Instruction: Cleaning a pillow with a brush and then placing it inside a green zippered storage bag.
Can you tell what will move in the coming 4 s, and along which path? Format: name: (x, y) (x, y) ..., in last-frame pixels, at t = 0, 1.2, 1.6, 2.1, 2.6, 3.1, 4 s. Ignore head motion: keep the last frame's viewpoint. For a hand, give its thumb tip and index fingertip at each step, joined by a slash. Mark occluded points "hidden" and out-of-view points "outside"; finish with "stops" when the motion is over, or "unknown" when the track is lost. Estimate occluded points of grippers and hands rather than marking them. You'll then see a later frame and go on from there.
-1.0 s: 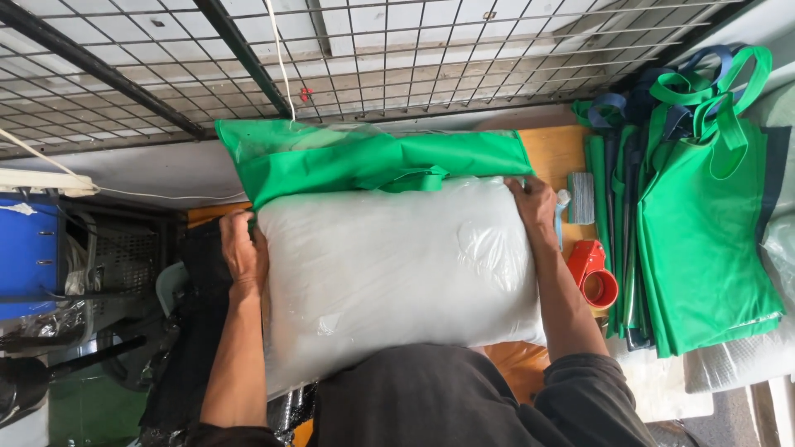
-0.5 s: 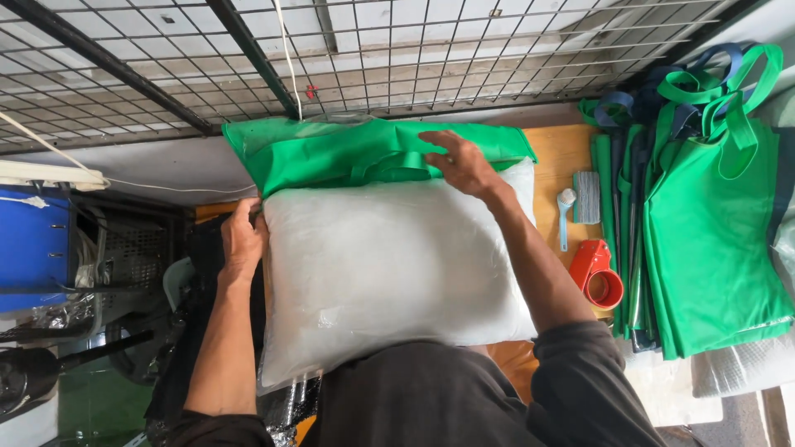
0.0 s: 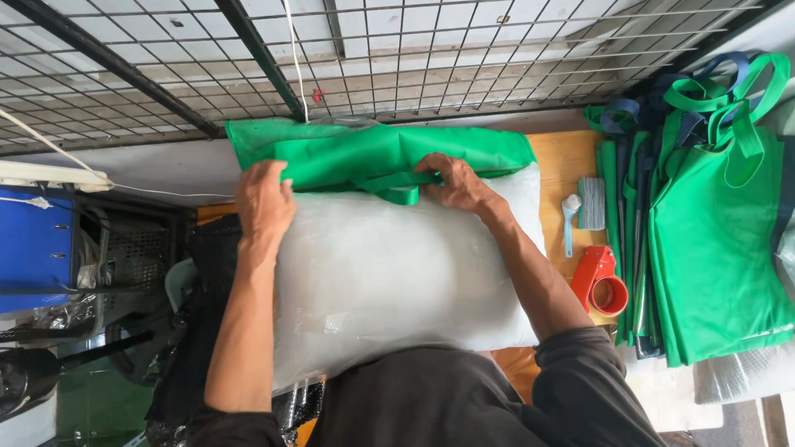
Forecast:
left hand: (285, 182)/(285, 167) (354, 154)/(357, 147) (348, 128)/(352, 123) (337, 126)/(352, 118) (351, 132)/(364, 137) (354, 102)/(352, 123) (387, 180)/(373, 178)
right hand: (420, 192)/(416, 172) (440, 214)/(433, 218) (433, 186)/(430, 184) (428, 166)/(432, 161) (426, 173)/(411, 171) (420, 187)/(414, 180) (521, 166)/(528, 149)

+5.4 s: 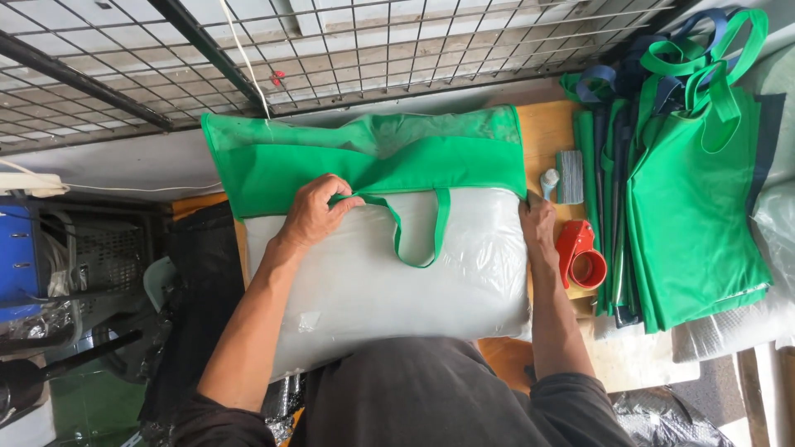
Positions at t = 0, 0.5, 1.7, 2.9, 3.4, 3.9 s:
green zippered storage bag: (370, 159) (370, 157) (382, 150) (382, 162) (382, 175) (376, 188)
white plastic-wrapped pillow: (393, 271) (393, 271) (393, 271) (388, 275) (388, 284) (387, 299)
left hand: (360, 200)/(344, 196) (323, 176)/(312, 124) (279, 184)/(249, 162) (246, 211)/(234, 218) (229, 250)/(223, 250) (240, 280)/(232, 272)
right hand: (525, 202)/(524, 198) (516, 199)/(518, 205) (515, 203)/(514, 210) (520, 216)/(528, 230) (530, 231)/(529, 238) (524, 243)/(524, 250)

